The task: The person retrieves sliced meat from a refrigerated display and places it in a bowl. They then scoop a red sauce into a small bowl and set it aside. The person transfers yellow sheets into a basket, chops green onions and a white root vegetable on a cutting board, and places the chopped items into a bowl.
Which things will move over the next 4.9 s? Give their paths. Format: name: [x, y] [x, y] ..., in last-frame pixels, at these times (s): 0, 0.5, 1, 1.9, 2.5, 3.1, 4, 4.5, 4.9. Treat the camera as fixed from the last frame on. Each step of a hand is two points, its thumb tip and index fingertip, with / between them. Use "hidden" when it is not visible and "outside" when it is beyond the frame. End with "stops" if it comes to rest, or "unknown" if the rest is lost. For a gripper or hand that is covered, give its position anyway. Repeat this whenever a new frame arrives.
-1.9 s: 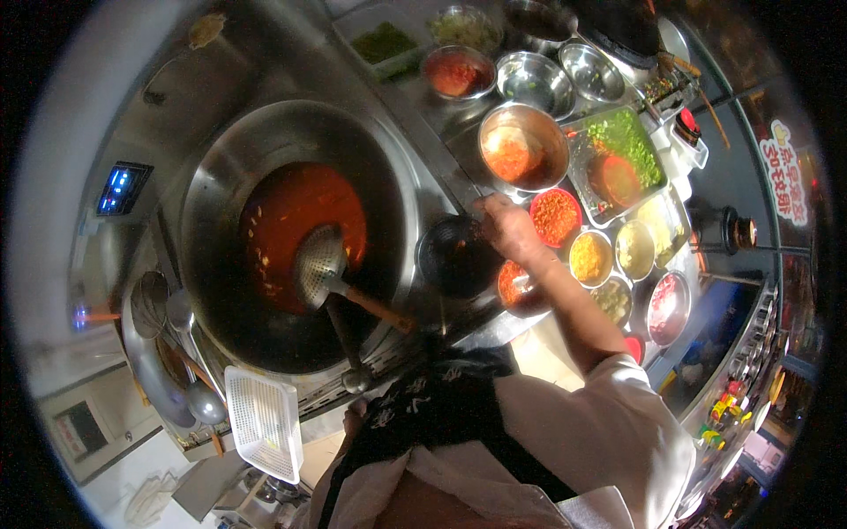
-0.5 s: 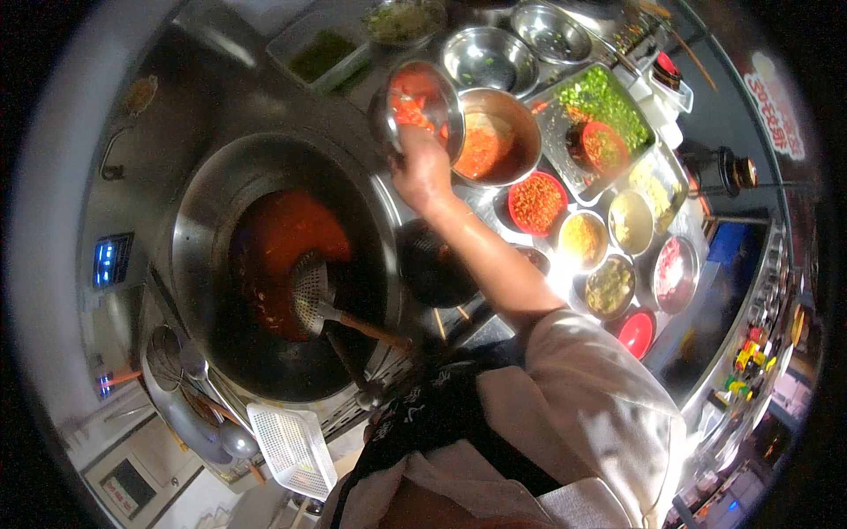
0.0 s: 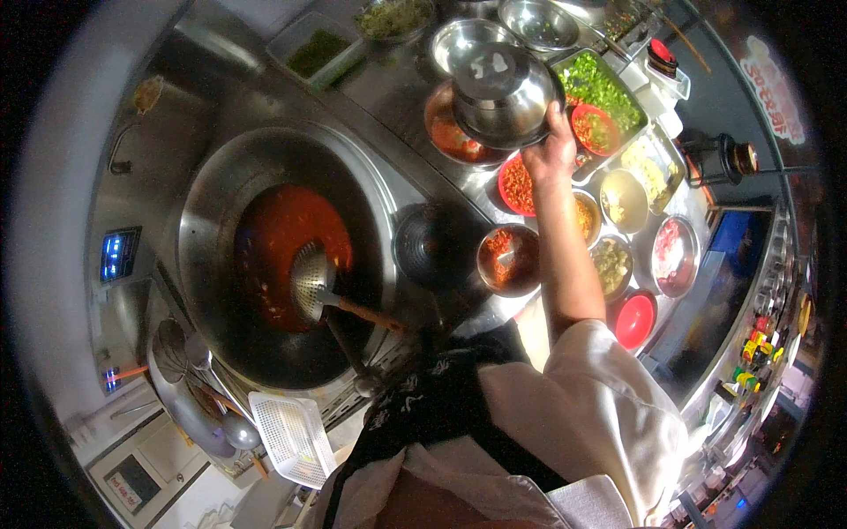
small steel chili bowl: [506, 95] [424, 98] [362, 147] [437, 245] [441, 259] [405, 269] [396, 263] [384, 283] [347, 310]
small steel bowl: [539, 22] [539, 22] [539, 22] [539, 22] [539, 22] [534, 20] [447, 44] [460, 49] [455, 15]
medium steel bowl: [470, 40] [470, 40] [470, 40] [470, 40] [470, 40] [470, 40] [470, 40] [470, 40] [449, 16]
left hand: [386, 404]/[377, 406] [386, 403]/[381, 406] [389, 417]/[386, 421] [420, 267]/[417, 266] [414, 279]/[415, 282] [393, 312]/[391, 296] [388, 295]/[385, 289] [386, 315]/[383, 306] [353, 331]/[359, 330]
right hand: [549, 102]/[542, 91] [431, 102]/[433, 91] [389, 190]/[376, 181] [507, 108]/[515, 94] [518, 61]/[524, 61] [531, 49]/[535, 39] [469, 73]/[476, 74] [499, 47]/[506, 50] [509, 28]/[523, 11]

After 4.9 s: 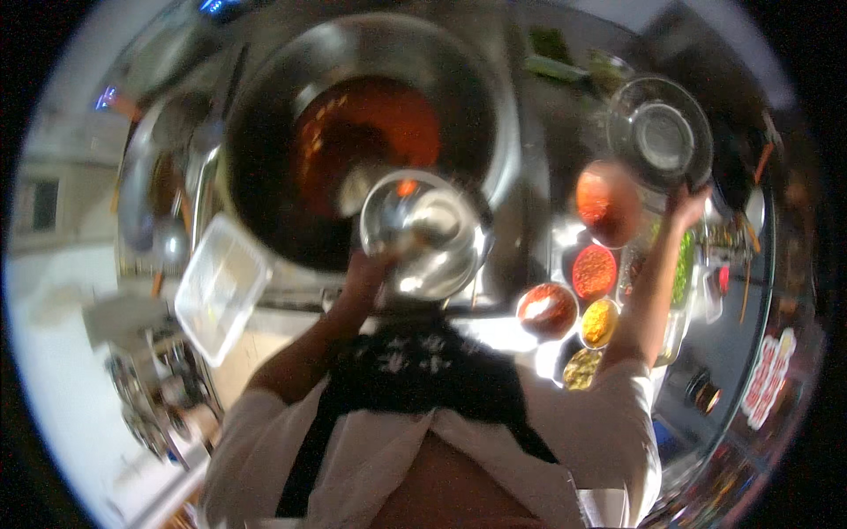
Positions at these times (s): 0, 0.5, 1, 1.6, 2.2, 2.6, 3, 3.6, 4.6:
small steel chili bowl: [420, 234] [333, 312] [245, 391] [208, 279] [239, 233] [201, 289] [189, 388] [195, 417] [153, 406]
medium steel bowl: [659, 132] [359, 303] [268, 355] [242, 239] [248, 235] [211, 285] [195, 380] [198, 416] [153, 406]
white perforated plastic basket: [221, 287] [221, 287] [221, 287] [221, 287] [244, 249] [213, 301] [201, 386] [208, 413] [162, 405]
left hand: [400, 254]/[399, 257] [312, 333]/[309, 321] [254, 411]/[252, 396] [216, 305]/[218, 298] [225, 296]/[226, 296] [222, 353]/[224, 346] [236, 416]/[234, 412] [231, 440]/[230, 436] [175, 424]/[176, 422]
right hand: [679, 178]/[695, 178] [404, 287]/[397, 265] [266, 353]/[265, 345] [252, 228]/[248, 227] [277, 211]/[281, 206] [219, 265]/[217, 252] [180, 357]/[173, 353] [225, 339]/[224, 331] [115, 356]/[118, 353]

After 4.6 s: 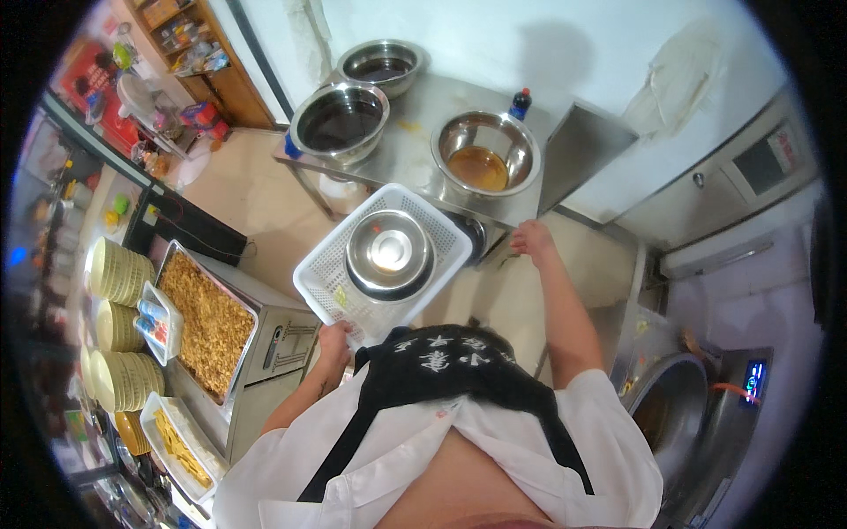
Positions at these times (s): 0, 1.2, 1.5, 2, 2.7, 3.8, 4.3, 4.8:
small steel chili bowl: [389, 250] [451, 188] [452, 195] [529, 152] [512, 148] hidden hidden hidden
medium steel bowl: [390, 258] [450, 195] [447, 199] [510, 155] [504, 151] hidden hidden hidden
white perforated plastic basket: [381, 264] [444, 202] [442, 204] [409, 218] [386, 235] [280, 403] [268, 508] outside
left hand: [348, 328]/[347, 314] [422, 257]/[412, 251] [418, 257]/[407, 252] [389, 279]/[378, 273] [382, 306]/[368, 304] [326, 457]/[314, 456] [328, 528]/outside outside
right hand: [520, 223]/[519, 225] [476, 184]/[479, 182] [480, 191]/[479, 189] [548, 161]/[543, 156] [520, 146]/[516, 140] [332, 393]/[330, 394] [310, 404]/[304, 402] [220, 437]/[224, 424]

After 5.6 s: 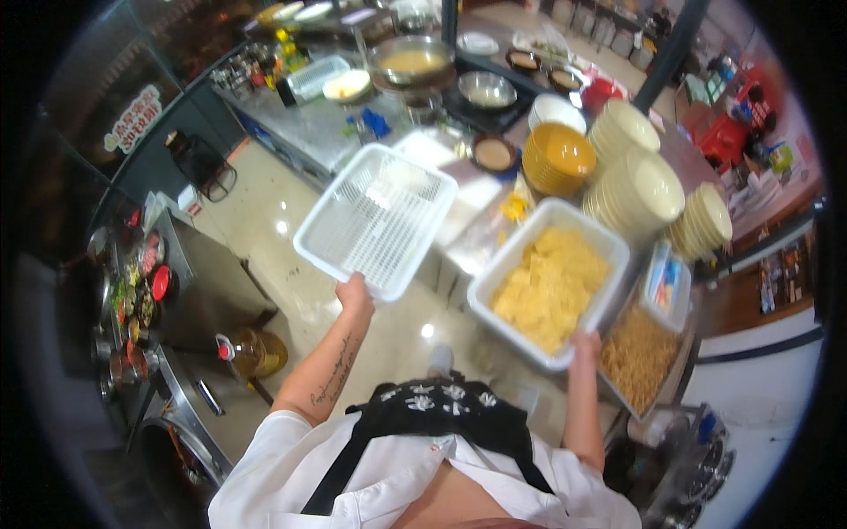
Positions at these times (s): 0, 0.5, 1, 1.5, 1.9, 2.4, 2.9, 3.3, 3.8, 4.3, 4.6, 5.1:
white perforated plastic basket: [377, 221] [398, 172] [411, 169] [426, 166] [429, 161] [438, 165] [437, 170] [436, 171] [431, 160] stops
white plastic tub: [549, 282] [537, 267] [474, 206] [443, 171] [463, 141] [468, 126] [457, 103] [448, 92] [453, 87] [562, 196] [551, 287] [551, 286]
pile of cut yellow sheet pieces: [551, 287] [538, 273] [478, 219] [454, 191] [464, 158] [441, 132] [425, 158] [444, 165] stops
stack of large yellow sheets: hidden hidden hidden hidden hidden hidden [414, 131] [425, 163] [420, 155] [424, 148] [420, 141] [414, 138]
left hand: [359, 273]/[355, 268] [384, 214]/[385, 213] [339, 184]/[339, 197] [380, 171]/[392, 161] [394, 168]/[405, 151] [404, 171]/[414, 152] [400, 175]/[407, 161] [394, 178]/[403, 167] [400, 170]/[396, 144] [441, 190]/[432, 156] [433, 172]/[425, 158] [412, 155]/[408, 148]
right hand: [574, 335]/[580, 324] [574, 337]/[581, 309] [507, 297]/[524, 282] [494, 224]/[506, 221] [514, 127]/[527, 130] [488, 76]/[492, 78] [456, 64]/[462, 64] [456, 52]/[462, 52] [486, 75]/[478, 56] [596, 262]/[620, 241] [552, 353]/[573, 342] [545, 342]/[559, 344]

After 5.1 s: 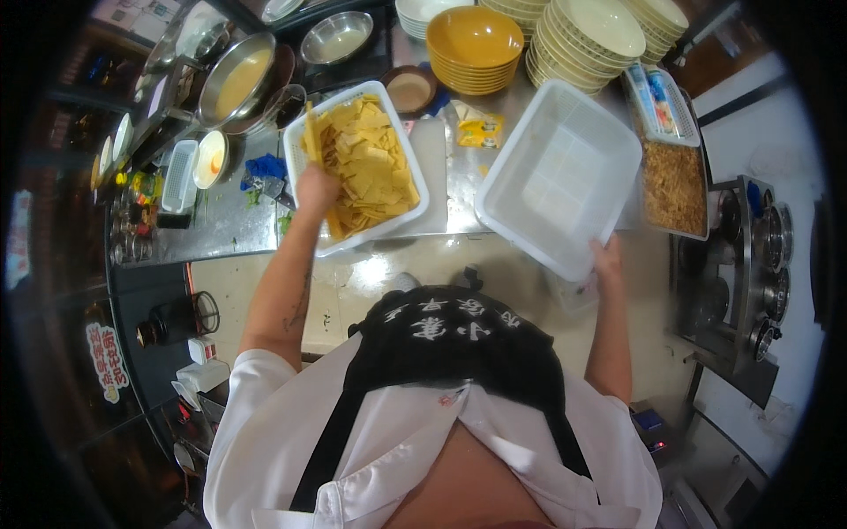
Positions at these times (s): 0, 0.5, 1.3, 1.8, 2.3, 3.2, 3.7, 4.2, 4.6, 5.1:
white perforated plastic basket: [356, 167] [356, 167] [356, 167] [356, 167] [356, 167] [356, 167] [356, 167] [356, 167] [375, 159] [333, 174]
white plastic tub: [559, 179] [576, 165] stops
pile of cut yellow sheet pieces: [364, 164] [364, 164] [364, 164] [364, 164] [364, 164] [364, 164] [364, 164] [364, 164] [377, 156] [337, 169]
stack of large yellow sheets: [318, 159] [310, 174] [405, 136] [430, 152] [517, 176] [497, 155] [412, 153] [404, 170] [467, 170] [496, 165]
large yellow sheet: hidden hidden [345, 161] [336, 153] [336, 153] [341, 154] [320, 151] [368, 161] hidden hidden
left hand: [332, 176]/[322, 172] [294, 192]/[295, 174] [342, 177]/[324, 170] [406, 130]/[414, 118] [541, 142]/[542, 127] [385, 173]/[355, 166] [307, 177]/[300, 150] [336, 186]/[351, 160] [339, 193]/[339, 183] [289, 216]/[291, 196]
right hand: [592, 240]/[602, 228] [501, 178]/[496, 164] [413, 131]/[418, 112] [480, 116]/[477, 115] [553, 137]/[555, 133] [524, 125]/[516, 113] [423, 124]/[415, 117] [414, 142]/[419, 128] [490, 158]/[500, 132] [520, 152]/[529, 137]

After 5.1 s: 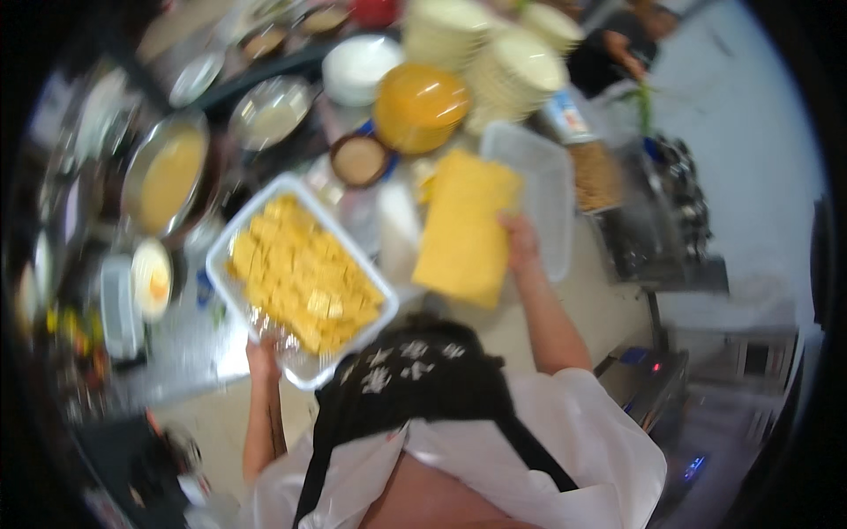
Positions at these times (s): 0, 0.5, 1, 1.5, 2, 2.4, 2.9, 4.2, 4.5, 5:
white perforated plastic basket: [302, 280] [254, 350] [244, 352] [234, 346] [245, 352] [257, 346] stops
white plastic tub: [532, 198] [532, 198] [532, 198] [532, 198] [562, 226] [552, 220] stops
pile of cut yellow sheet pieces: [304, 274] [251, 343] [245, 345] [234, 343] [244, 343] [255, 339] stops
stack of large yellow sheets: [467, 227] [452, 234] [503, 260] [571, 255] [542, 229] stops
bunch of green onions: [643, 103] [643, 103] [643, 103] [643, 103] [643, 103] [701, 238] [575, 251] [370, 351] [383, 311] [389, 292]
cleaver with brown handle: hidden [391, 246] [391, 246] [391, 246] [391, 246] [391, 246] [391, 246] [474, 235] [448, 247] [442, 239]
left hand: [272, 338]/[262, 316] [257, 403]/[246, 390] [247, 398]/[238, 386] [218, 386]/[223, 389] [231, 362]/[214, 363] [351, 269]/[339, 259] [538, 245]/[532, 239] [382, 318]/[367, 322] [419, 279]/[403, 267] [413, 277]/[406, 259]
right hand: [498, 215]/[495, 196] [467, 217]/[464, 199] [530, 245]/[527, 230] [601, 248]/[598, 236] [606, 215]/[617, 200] [645, 217]/[648, 219] [534, 252]/[530, 243] [476, 271]/[483, 254] [475, 278]/[476, 258] [470, 266]/[465, 249]

